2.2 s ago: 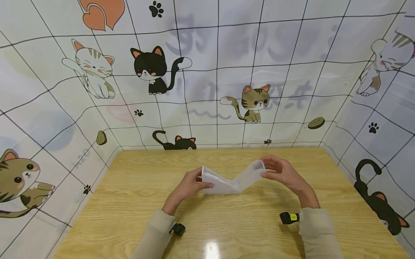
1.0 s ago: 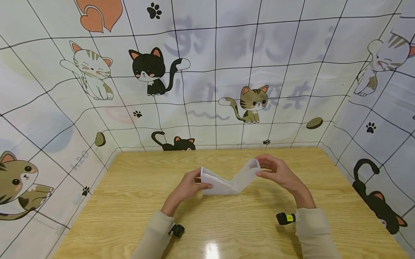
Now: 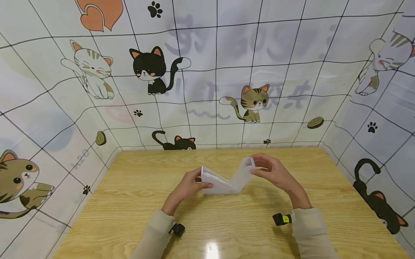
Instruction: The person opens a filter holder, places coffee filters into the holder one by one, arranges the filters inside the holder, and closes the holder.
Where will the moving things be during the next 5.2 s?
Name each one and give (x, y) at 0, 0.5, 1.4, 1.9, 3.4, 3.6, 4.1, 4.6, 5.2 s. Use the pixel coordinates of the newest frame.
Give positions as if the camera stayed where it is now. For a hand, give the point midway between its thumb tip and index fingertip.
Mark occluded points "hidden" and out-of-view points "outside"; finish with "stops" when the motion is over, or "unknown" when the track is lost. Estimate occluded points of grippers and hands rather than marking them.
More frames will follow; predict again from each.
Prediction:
right hand: (253, 165) (248, 165) (244, 165) (242, 165) (234, 168) (234, 168) (232, 169) stops

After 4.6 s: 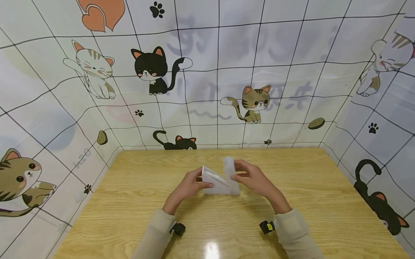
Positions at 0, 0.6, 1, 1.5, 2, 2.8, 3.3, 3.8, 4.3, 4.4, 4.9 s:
right hand: (232, 171) (231, 171) (231, 172) (229, 173) (228, 174) (228, 175) (228, 176) (227, 178) (226, 178) stops

